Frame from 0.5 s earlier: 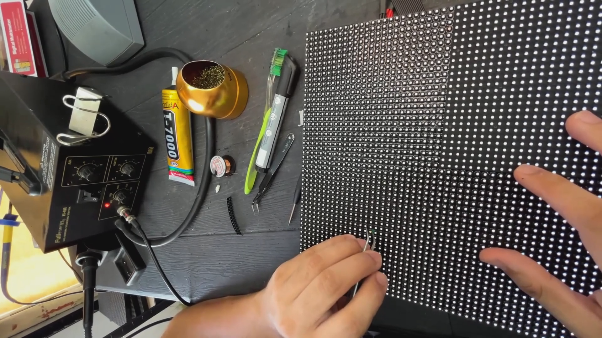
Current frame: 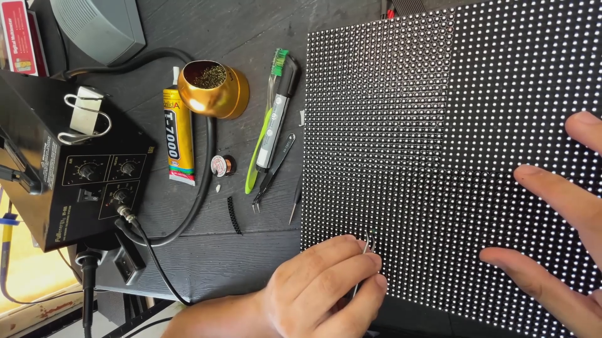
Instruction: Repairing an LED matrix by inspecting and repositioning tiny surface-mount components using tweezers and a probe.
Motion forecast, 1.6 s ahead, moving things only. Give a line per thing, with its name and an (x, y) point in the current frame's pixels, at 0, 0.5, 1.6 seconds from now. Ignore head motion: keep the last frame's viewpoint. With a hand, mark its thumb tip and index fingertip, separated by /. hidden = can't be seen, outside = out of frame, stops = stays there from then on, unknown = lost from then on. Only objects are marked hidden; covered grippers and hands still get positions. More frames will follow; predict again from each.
straight metal tweezers: (361, 267) (274, 270) (243, 264)
left hand: (379, 274)/(378, 280) (295, 259)/(299, 256) (267, 259)/(256, 258)

